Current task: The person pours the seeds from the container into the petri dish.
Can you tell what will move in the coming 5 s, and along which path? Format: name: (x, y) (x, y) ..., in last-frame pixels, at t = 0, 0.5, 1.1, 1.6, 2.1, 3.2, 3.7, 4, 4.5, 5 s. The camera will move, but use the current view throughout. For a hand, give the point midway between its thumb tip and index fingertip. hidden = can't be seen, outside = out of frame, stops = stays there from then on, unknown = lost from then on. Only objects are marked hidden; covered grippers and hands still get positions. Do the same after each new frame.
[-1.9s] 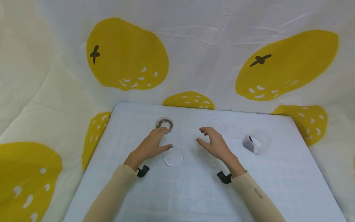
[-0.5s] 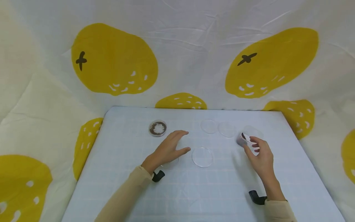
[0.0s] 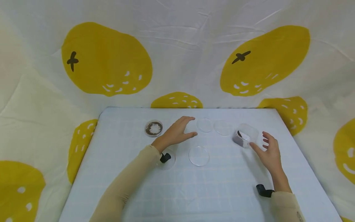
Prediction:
clear plastic seed container: (246, 136) (246, 136) (246, 135) (247, 135) (247, 134) (243, 130) (239, 124) (236, 121) (229, 118) (222, 117)
left hand: (196, 127) (199, 121) (201, 123) stops
right hand: (259, 138) (257, 137) (254, 137) (253, 137) (253, 136) (248, 130) (241, 124) (237, 121) (230, 117) (225, 116)

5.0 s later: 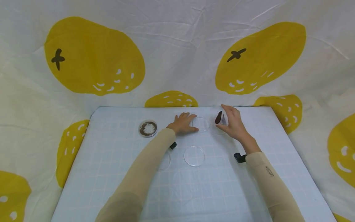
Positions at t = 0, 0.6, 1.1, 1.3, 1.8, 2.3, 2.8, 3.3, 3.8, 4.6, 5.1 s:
clear plastic seed container: (217, 117) (213, 117) (211, 117) (211, 117) stops
right hand: (220, 116) (215, 116) (213, 117) stops

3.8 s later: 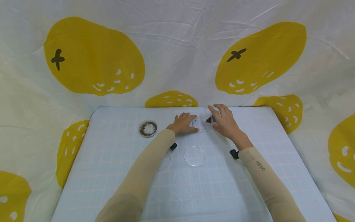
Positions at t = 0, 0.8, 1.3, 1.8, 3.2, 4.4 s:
clear plastic seed container: (209, 117) (208, 116) (208, 116) (208, 116) (212, 116) (221, 119)

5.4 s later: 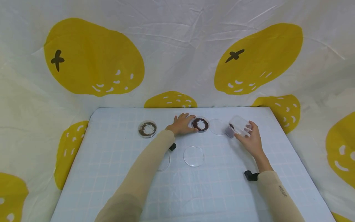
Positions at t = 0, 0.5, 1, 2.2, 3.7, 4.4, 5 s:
clear plastic seed container: (240, 126) (250, 130) (251, 132) stops
right hand: (244, 128) (255, 132) (257, 134) (253, 125) (220, 127) stops

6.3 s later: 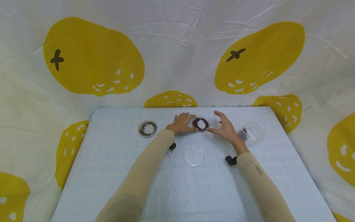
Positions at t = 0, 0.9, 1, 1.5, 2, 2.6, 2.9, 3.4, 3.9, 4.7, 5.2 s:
clear petri dish lid: (212, 122) (204, 123) (204, 123) (201, 122) stops
right hand: (211, 120) (203, 120) (202, 121) (199, 122) (197, 122) (197, 122) (197, 123) (197, 123) (201, 122) (208, 135) (209, 142)

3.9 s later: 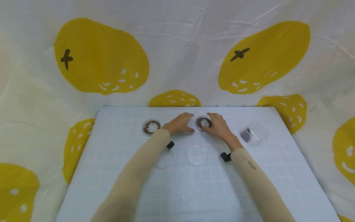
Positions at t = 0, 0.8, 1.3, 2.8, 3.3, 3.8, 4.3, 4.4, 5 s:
clear plastic seed container: (255, 133) (255, 133) (255, 133) (255, 133) (255, 133) (248, 133) (231, 130) (228, 130) (210, 131)
left hand: (194, 124) (181, 138) (172, 149) (158, 159) stops
right hand: (205, 121) (212, 134) (212, 141) (263, 134) (261, 135) (254, 134) (237, 132) (233, 132) (213, 132)

